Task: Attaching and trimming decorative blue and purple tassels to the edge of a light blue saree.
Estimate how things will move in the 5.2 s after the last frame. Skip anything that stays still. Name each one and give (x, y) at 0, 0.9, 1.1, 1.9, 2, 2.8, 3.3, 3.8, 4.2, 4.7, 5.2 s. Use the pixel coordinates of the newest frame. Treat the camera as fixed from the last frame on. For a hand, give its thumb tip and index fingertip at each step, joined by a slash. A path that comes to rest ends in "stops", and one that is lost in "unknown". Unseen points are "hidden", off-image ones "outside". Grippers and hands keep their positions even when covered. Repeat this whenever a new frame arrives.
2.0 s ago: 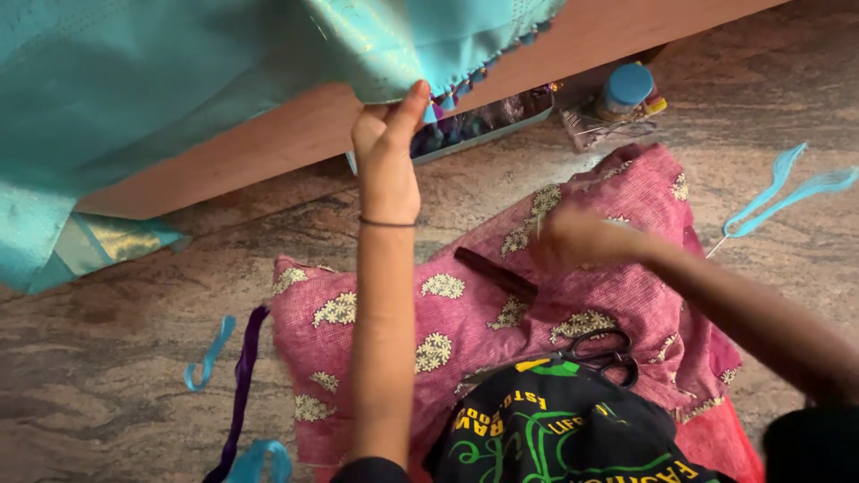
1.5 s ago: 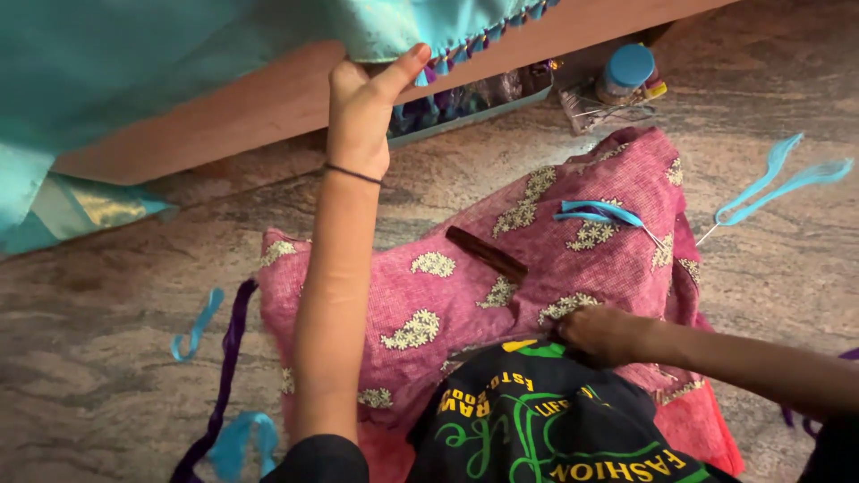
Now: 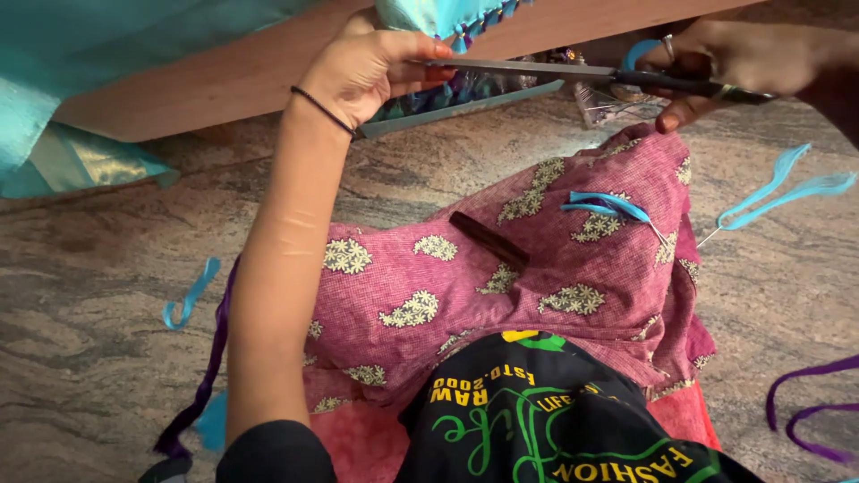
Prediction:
light blue saree with tassels: (188, 27) (197, 17) (200, 16) (202, 16) (202, 16) (202, 18) (205, 18) (201, 19) stops
right hand: (667, 134)/(680, 99) (642, 133)/(659, 95) (641, 135)/(667, 98) (652, 147)/(673, 114) (651, 142)/(671, 111) (646, 135)/(655, 117) (651, 141)/(674, 116) (637, 135)/(644, 109) (648, 146)/(672, 115) (639, 136)/(642, 108) (654, 151)/(672, 119)

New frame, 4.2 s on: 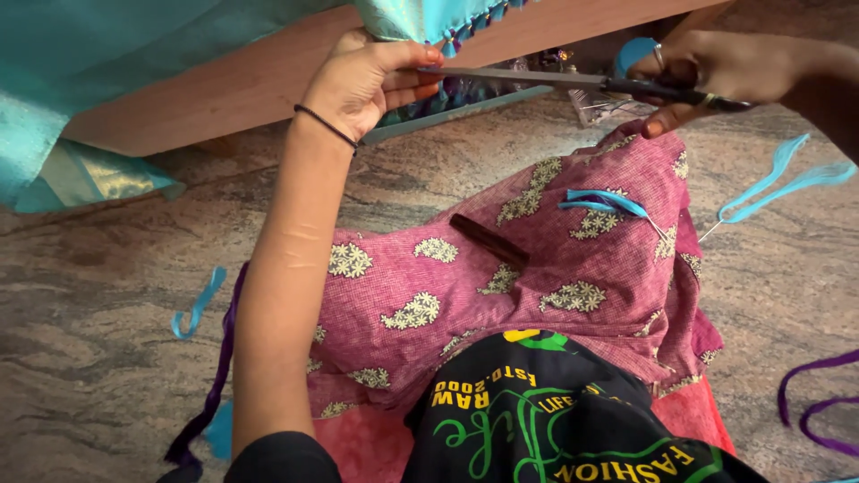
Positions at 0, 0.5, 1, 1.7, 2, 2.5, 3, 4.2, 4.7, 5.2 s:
black-handled metal scissors: (595, 82) (585, 77) (601, 89) (597, 101) (564, 204) (552, 313) (544, 312) stops
light blue saree with tassels: (193, 32) (186, 34) (188, 35) (184, 39) (200, 28) outside outside outside outside outside
left hand: (427, 52)/(431, 47) (426, 50)/(433, 46) (427, 51)/(432, 48) (426, 53)/(432, 50) (426, 71)/(432, 45) (426, 48)/(431, 59) (448, 71)/(446, 67) (524, 93)/(499, 89) (461, 90)/(468, 70) (456, 78)/(456, 59)
right hand: (642, 142)/(666, 110) (632, 133)/(635, 104) (648, 147)/(666, 114) (646, 157)/(656, 131) (602, 252)/(605, 230) (602, 342)/(593, 321) (467, 102)/(467, 80) (463, 90)/(456, 73) (476, 89)/(470, 87) (467, 79)/(453, 79)

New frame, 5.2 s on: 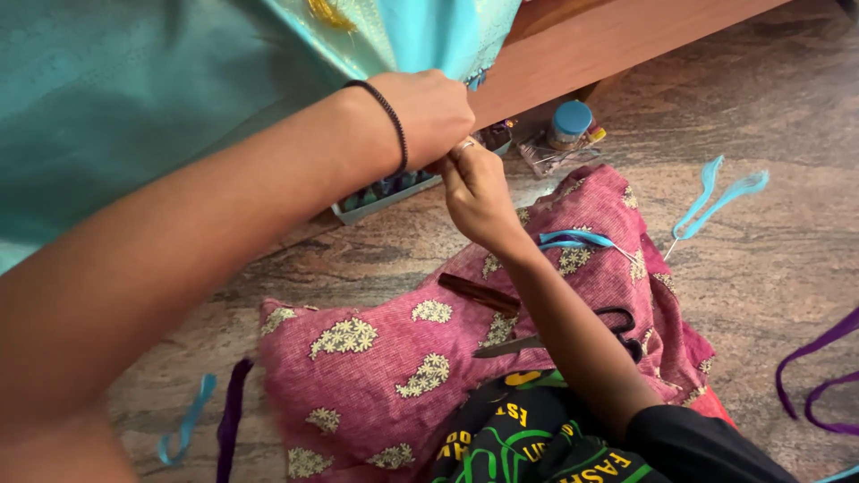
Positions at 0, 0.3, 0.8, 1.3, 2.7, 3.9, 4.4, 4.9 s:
black-handled metal scissors: (550, 338) (550, 338) (550, 338) (567, 353) (502, 164) stops
light blue saree with tassels: (235, 74) (236, 79) (241, 84) (211, 94) (183, 126) stops
left hand: (432, 155)/(430, 140) (435, 145)/(427, 142) (425, 151)/(416, 156) (425, 109)/(444, 95) (392, 74)/(404, 75) stops
right hand: (442, 154)/(430, 157) (437, 152)/(431, 153) (587, 327)/(584, 320) (608, 378)/(593, 353) (514, 242)/(555, 231) (515, 245)/(557, 230) (513, 239)/(544, 227) (514, 244)/(550, 228)

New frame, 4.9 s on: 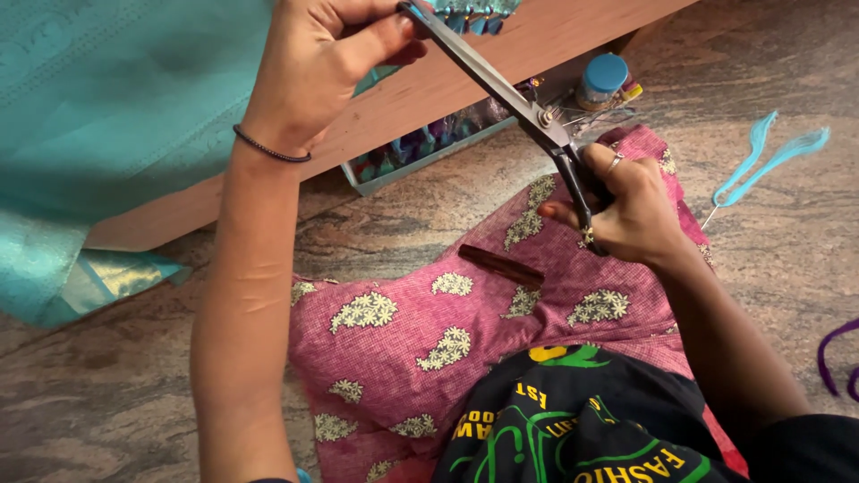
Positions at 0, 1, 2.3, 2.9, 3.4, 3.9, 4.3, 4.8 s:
left hand: (402, 20)/(419, 18) (398, 20)/(416, 17) (404, 37)/(421, 34) stops
right hand: (542, 213)/(583, 195) (540, 211)/(576, 195) (553, 211)/(592, 190) (553, 209)/(596, 191) (556, 213)/(591, 187) (554, 208)/(601, 190) (560, 213)/(600, 189) (554, 207)/(591, 186)

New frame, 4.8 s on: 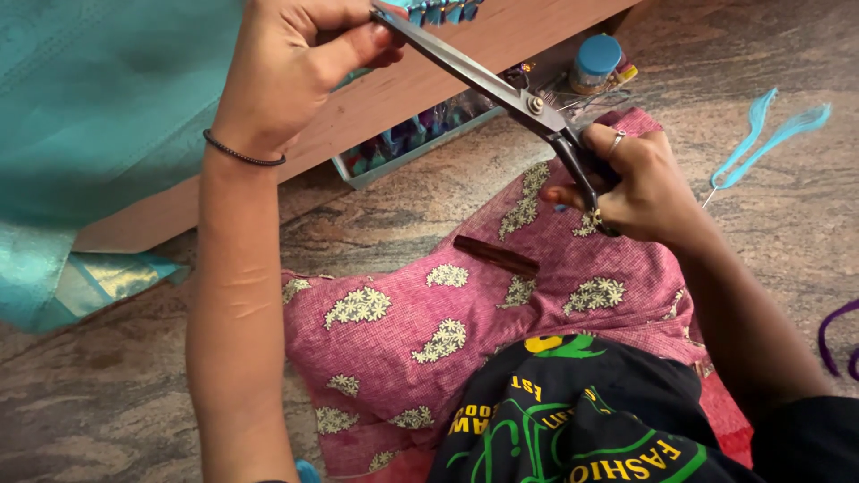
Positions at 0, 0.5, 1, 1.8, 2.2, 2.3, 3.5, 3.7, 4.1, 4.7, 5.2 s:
black-handled metal scissors: (530, 107) (534, 111) (533, 105) (546, 100) (532, 96) (533, 97) (522, 102) (522, 102) (531, 107) (526, 104) (565, 96)
light blue saree with tassels: (165, 94) (167, 91) (165, 93) (168, 91) (165, 95) (165, 96) (166, 97) (167, 97) (165, 97) (168, 97) (198, 83)
left hand: (381, 29)/(398, 20) (380, 26)/(394, 21) (378, 27)/(396, 18) (376, 21)/(391, 16) (377, 29)/(394, 16) (377, 30)/(392, 18) (375, 35)/(391, 35) (374, 35)/(386, 41) (371, 30)/(382, 28) (371, 31)/(386, 25) (426, 196)/(423, 165)
right hand: (546, 201)/(583, 177) (551, 197)/(582, 178) (547, 205)/(585, 173) (560, 197)/(595, 173) (557, 196)/(600, 167) (556, 193)/(599, 165) (543, 195)/(579, 168) (544, 194)/(577, 171) (550, 202)/(591, 171) (548, 192)/(577, 170) (580, 209)/(614, 175)

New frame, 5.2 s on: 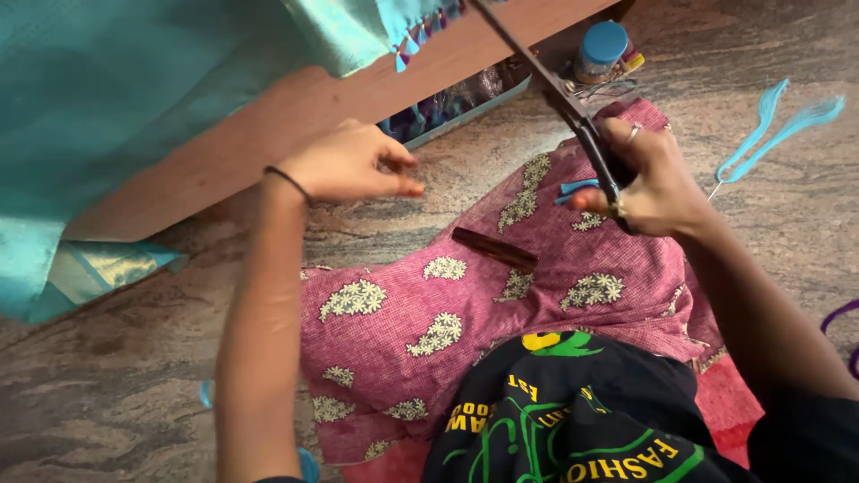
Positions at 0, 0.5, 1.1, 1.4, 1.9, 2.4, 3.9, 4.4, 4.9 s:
black-handled metal scissors: (557, 91) (576, 179) (594, 108) (606, 73) (619, 43) (610, 34) (612, 41) (610, 41) (617, 50)
light blue saree with tassels: (181, 74) (214, 90) (179, 123) (148, 151) (137, 156) (132, 164) (131, 163) (132, 162) (127, 166)
left hand: (416, 191)/(414, 160) (413, 74)/(393, 45) (419, 50)/(409, 44) (428, 57)/(420, 41) (437, 47)/(438, 42) stops
right hand: (571, 206)/(605, 172) (598, 250)/(622, 228) (649, 153)/(647, 135) (700, 112)/(686, 88) (714, 83)/(697, 56) (695, 74)/(695, 41) (691, 80)/(704, 47) (680, 86)/(696, 52) (696, 91)/(705, 63)

